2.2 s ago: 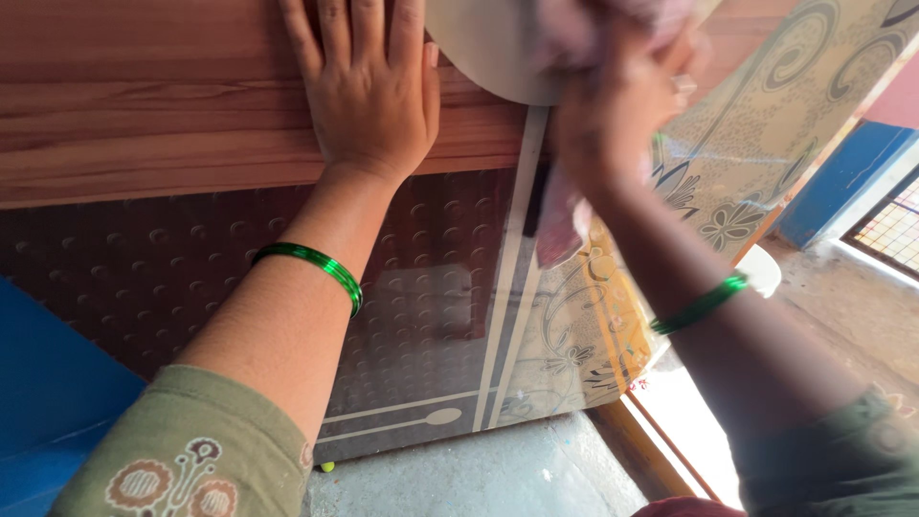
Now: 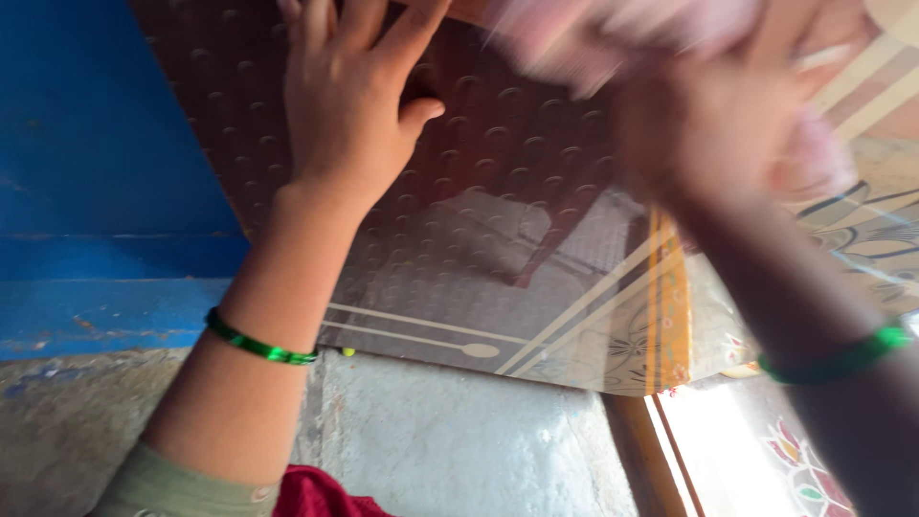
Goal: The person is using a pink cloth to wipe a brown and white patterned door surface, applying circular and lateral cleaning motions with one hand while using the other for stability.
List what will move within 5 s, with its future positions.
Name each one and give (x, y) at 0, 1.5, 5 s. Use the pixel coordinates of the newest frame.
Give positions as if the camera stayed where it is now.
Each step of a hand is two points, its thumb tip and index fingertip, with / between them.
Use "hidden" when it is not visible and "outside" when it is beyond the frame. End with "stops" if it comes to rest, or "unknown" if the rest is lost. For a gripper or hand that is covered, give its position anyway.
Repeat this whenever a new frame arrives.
pink cloth: (632, 36) (523, 84) (832, 99)
left hand: (431, 105)/outside (405, 132)/(438, 34) outside
right hand: (682, 54)/(703, 31) (537, 141)/(543, 121) outside

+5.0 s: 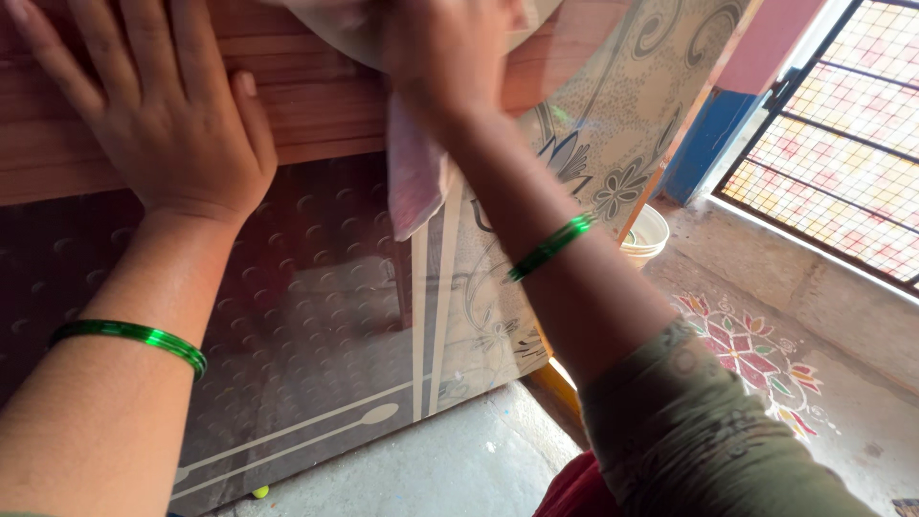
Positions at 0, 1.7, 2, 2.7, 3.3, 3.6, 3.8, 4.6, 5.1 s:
pink cloth: (416, 129) (460, 115) (516, 114) (531, 104) (567, 87) (580, 91) (665, 83) (595, 42) (670, 106)
left hand: (238, 65)/outside (241, 52)/outside (246, 55)/outside (241, 54)/outside (413, 3)/outside (422, 11)/outside (432, 7)/outside outside (431, 3)/outside
right hand: outside/(392, 3) outside outside outside outside (650, 5)/outside (665, 75)/(704, 62) outside (710, 58)/(704, 61)

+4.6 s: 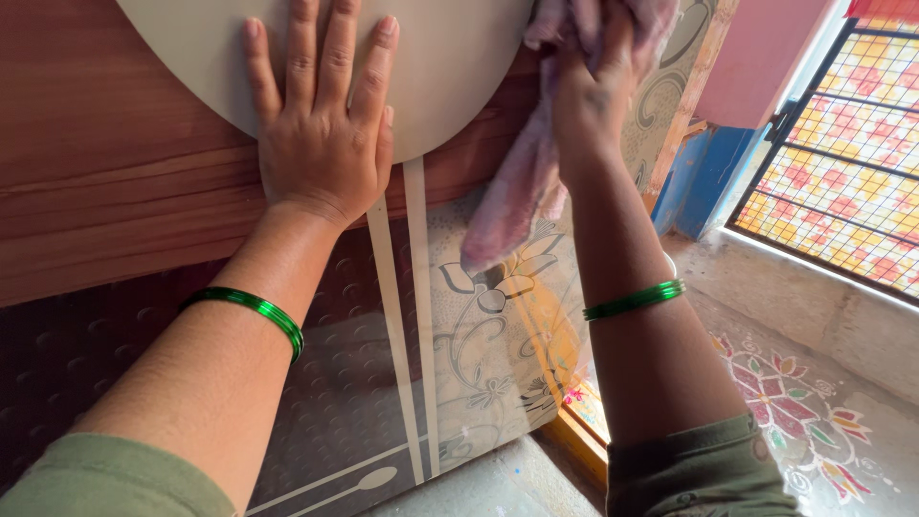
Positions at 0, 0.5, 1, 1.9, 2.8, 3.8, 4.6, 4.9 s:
pink cloth: (549, 115) (633, 158) (553, 72) (452, 48) (299, 167) (246, 375) (188, 325) (193, 309)
left hand: (386, 104)/(387, 22) (392, 106)/(389, 24) (386, 108)/(386, 27) (338, 172)/(340, 84) (80, 399)/(4, 327) (89, 409)/(36, 346) (81, 409)/(49, 355) (79, 407)/(55, 354)
right hand: (570, 43)/outside (661, 115)/(658, 117) (534, 76)/(566, 18) (450, 82)/(454, 29) (309, 193)/(306, 183) (266, 396)/(245, 397) (252, 361)/(233, 353) unknown

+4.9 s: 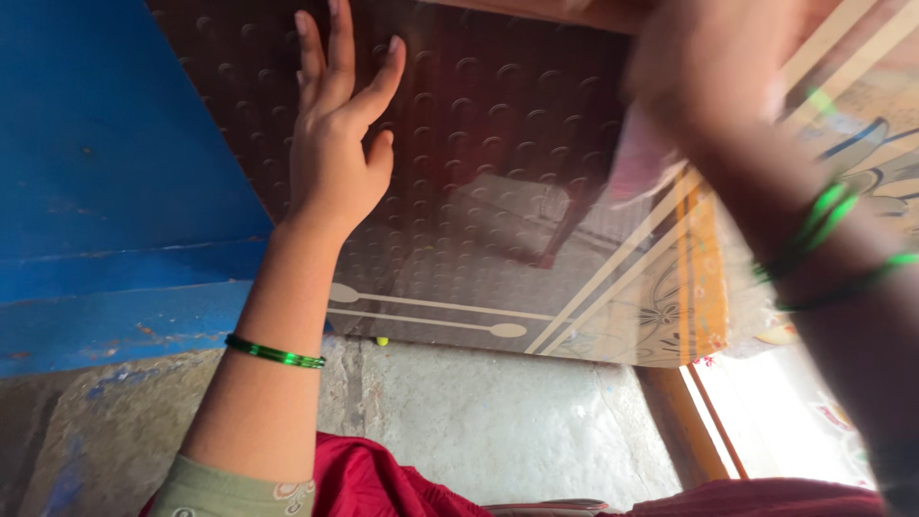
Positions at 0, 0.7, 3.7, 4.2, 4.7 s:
pink cloth: (520, 76) (573, 27) hidden hidden outside

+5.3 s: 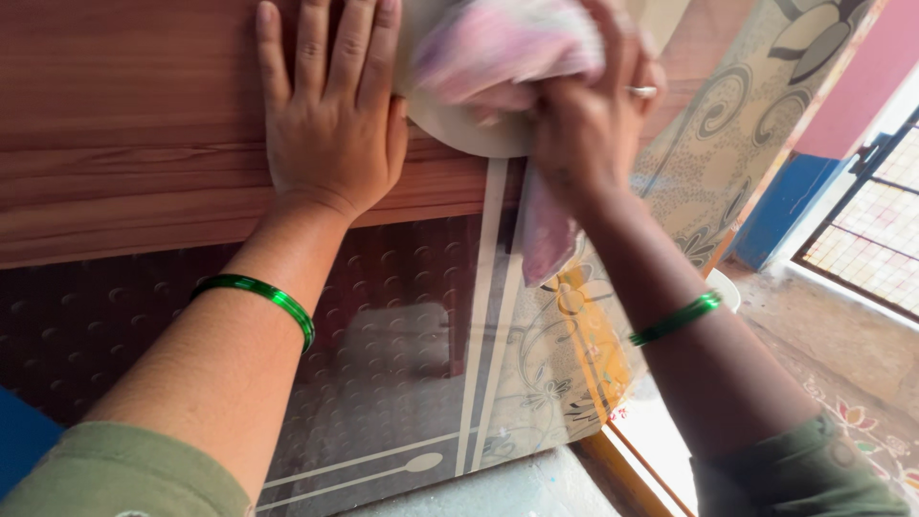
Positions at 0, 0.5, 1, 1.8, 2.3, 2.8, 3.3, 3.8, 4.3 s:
pink cloth: (517, 65) (561, 62) (550, 68) (575, 177) (652, 144) (571, 146) (653, 131) (601, 83) (721, 95)
left hand: (399, 95)/(384, 4) (408, 98)/(391, 7) (403, 98)/(387, 9) (397, 105)/(380, 62) (393, 102)/(380, 22) (407, 97)/(387, 11) (410, 96)/(394, 2) (402, 93)/outside (536, 80)/(582, 1)
right hand: (537, 96)/(533, 84) (557, 126)/(555, 85) (574, 110)/(557, 93) (601, 79)/(576, 78) (685, 120)/(758, 46) (584, 89)/(589, 50) (689, 70)/(693, 59) (603, 84)/(608, 60) (702, 120)/(738, 78)

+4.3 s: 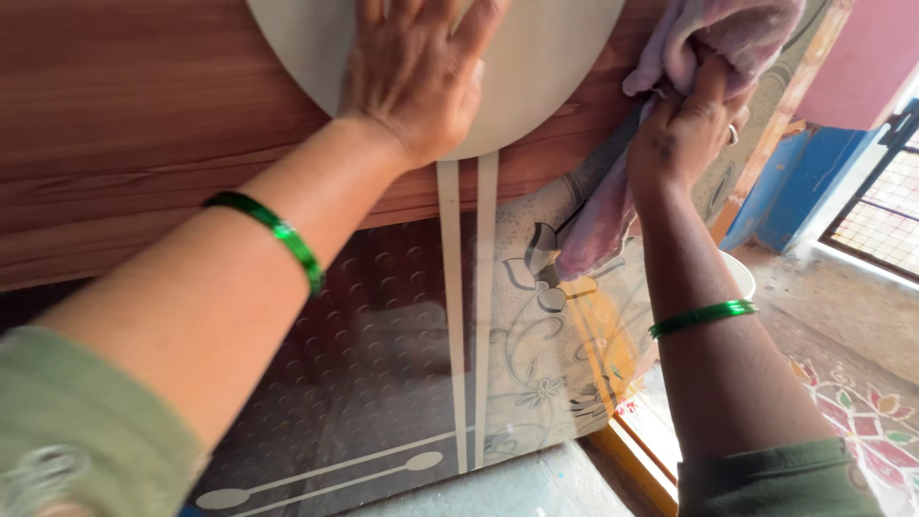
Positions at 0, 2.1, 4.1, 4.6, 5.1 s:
pink cloth: (689, 65) (589, 154) hidden (277, 301) (343, 198)
right hand: (673, 93)/(705, 45) (617, 87)/(620, 54) unknown

